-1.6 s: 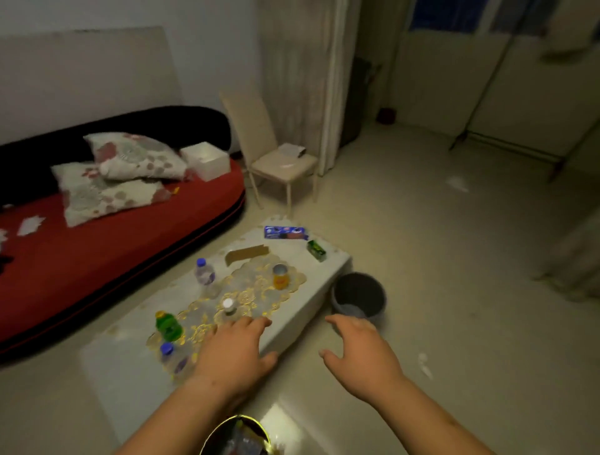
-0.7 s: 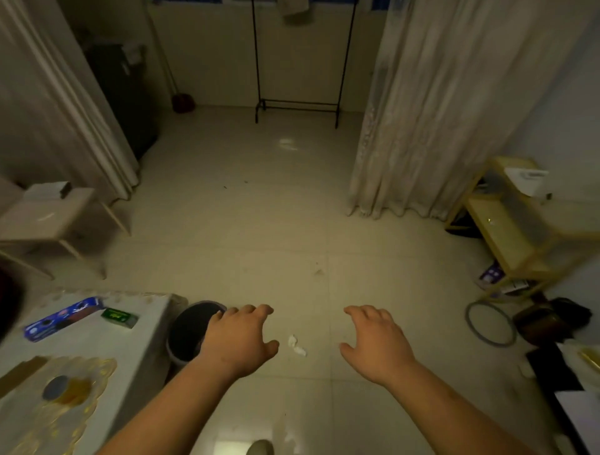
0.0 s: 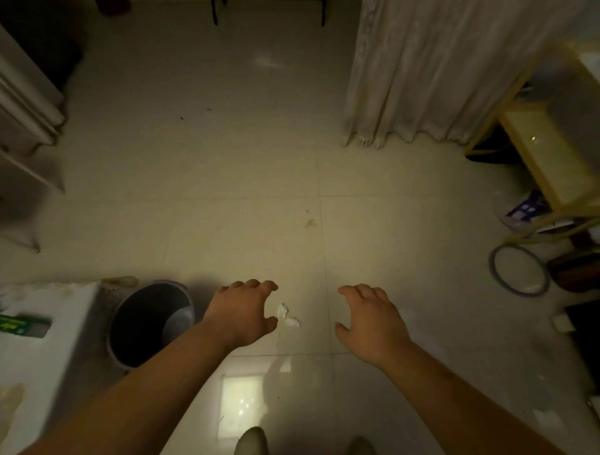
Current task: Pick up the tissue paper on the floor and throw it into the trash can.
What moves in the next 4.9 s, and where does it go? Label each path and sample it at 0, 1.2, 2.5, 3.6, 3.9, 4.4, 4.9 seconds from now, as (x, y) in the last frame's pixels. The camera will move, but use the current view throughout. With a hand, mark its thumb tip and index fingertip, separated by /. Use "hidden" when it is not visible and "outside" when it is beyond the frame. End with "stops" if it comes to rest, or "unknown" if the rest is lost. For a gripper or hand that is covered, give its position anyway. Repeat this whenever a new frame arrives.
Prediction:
small crumpled white tissue: (288, 316) (297, 321) (277, 217) hidden hidden hidden hidden
left hand: (278, 316)/(276, 281) (295, 325)/(299, 319) (278, 227)/(279, 212) unknown
right hand: (335, 320)/(339, 285) (320, 318)/(322, 302) (319, 237)/(320, 207) unknown

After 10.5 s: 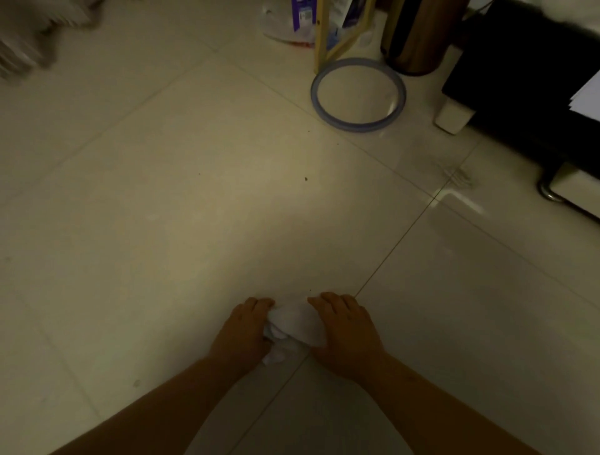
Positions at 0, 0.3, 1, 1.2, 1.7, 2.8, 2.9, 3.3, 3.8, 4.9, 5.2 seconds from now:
crumpled white tissue: (275, 338) (263, 330) (260, 259) hidden hidden hidden hidden hidden hidden hidden hidden
long white tissue: (302, 324) (297, 323) (348, 246) hidden hidden hidden hidden hidden hidden hidden hidden
left hand: (268, 343)/(269, 307) (258, 338)/(256, 306) (239, 286)/(256, 239) unknown
right hand: (312, 348)/(312, 298) (320, 341)/(310, 308) (395, 270)/(373, 234) unknown

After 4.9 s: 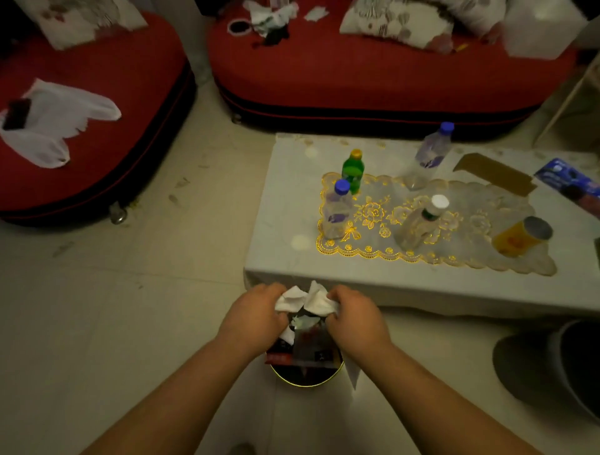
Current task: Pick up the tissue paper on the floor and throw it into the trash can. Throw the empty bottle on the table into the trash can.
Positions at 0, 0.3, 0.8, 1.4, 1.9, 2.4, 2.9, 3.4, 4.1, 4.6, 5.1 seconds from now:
crumpled white tissue: (292, 301) (300, 320) (302, 312) (214, 299) hidden hidden hidden hidden hidden hidden hidden
long white tissue: (321, 301) (316, 316) (325, 320) (274, 307) hidden hidden hidden hidden hidden hidden hidden
green bottle with yellow cap: (352, 172) (352, 172) (352, 172) (352, 172) (352, 172) (352, 172) (355, 166) (354, 180) (410, 54) outside hidden
clear bottle with blue cap: (337, 210) (337, 210) (337, 210) (337, 210) (337, 210) (337, 210) (336, 204) (337, 218) (460, 140) outside hidden
left hand: (282, 313)/(288, 298) (297, 328)/(299, 316) (296, 332)/(296, 307) (239, 153)/(250, 90) (326, 48)/(333, 6) (349, 97)/(359, 77) (350, 155)/(369, 142) (352, 171)/(367, 164) (401, 24)/(435, 4) unknown
right hand: (333, 316)/(327, 299) (322, 326)/(319, 318) (333, 327)/(334, 310) (344, 152)/(368, 105) (407, 67)/(441, 24) (368, 110)/(395, 97) (329, 159)/(357, 162) (341, 181)/(354, 182) (463, 52)/(497, 51) unknown

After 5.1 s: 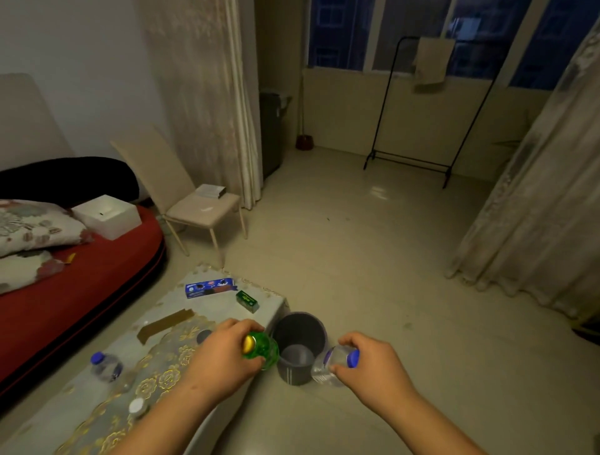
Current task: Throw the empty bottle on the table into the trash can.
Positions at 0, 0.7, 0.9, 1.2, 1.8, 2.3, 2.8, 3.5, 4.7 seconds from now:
green bottle with yellow cap: (262, 348) (292, 291) (298, 290) (298, 310) (292, 343) (298, 327) stops
clear bottle with blue cap: (334, 364) (330, 299) (328, 297) (322, 312) (311, 348) (313, 329) hidden hidden hidden
left hand: (266, 360)/(265, 330) (298, 292)/(294, 276) (304, 291)/(300, 278) (304, 310)/(300, 298) (294, 345)/(293, 336) (296, 330)/(292, 321) (322, 240)/(316, 228) (288, 194)/(272, 179) (68, 366)/(35, 361)
right hand: (331, 371)/(337, 346) (329, 291)/(331, 281) (328, 288)/(330, 279) (320, 303)/(321, 295) (308, 339)/(309, 332) (312, 322)/(314, 317) (339, 240)/(339, 230) (311, 196)/(305, 181) (113, 323)/(105, 305)

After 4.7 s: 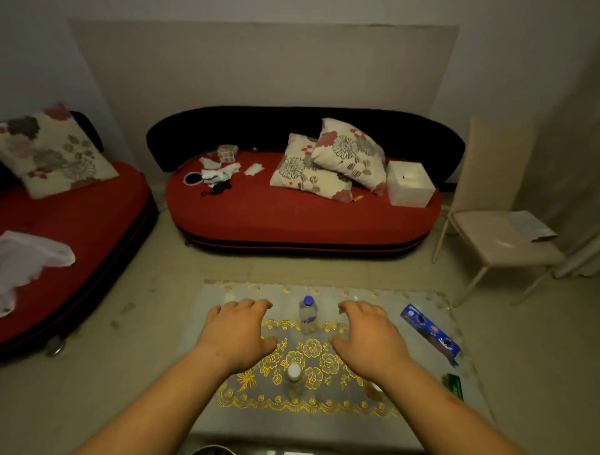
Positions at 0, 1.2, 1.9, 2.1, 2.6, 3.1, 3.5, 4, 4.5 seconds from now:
clear bottle with blue cap: (307, 313) (307, 316) (469, 312) outside outside outside outside outside outside
clear bottle with white cap: (293, 380) (288, 359) (403, 284) (532, 339) outside outside outside outside hidden
left hand: (278, 334)/(271, 299) (293, 365)/(295, 349) (407, 297)/(404, 265) (523, 347)/(518, 306) outside outside outside outside outside
right hand: (330, 332)/(340, 302) (308, 309)/(310, 302) (479, 307)/(496, 298) outside outside outside outside outside outside

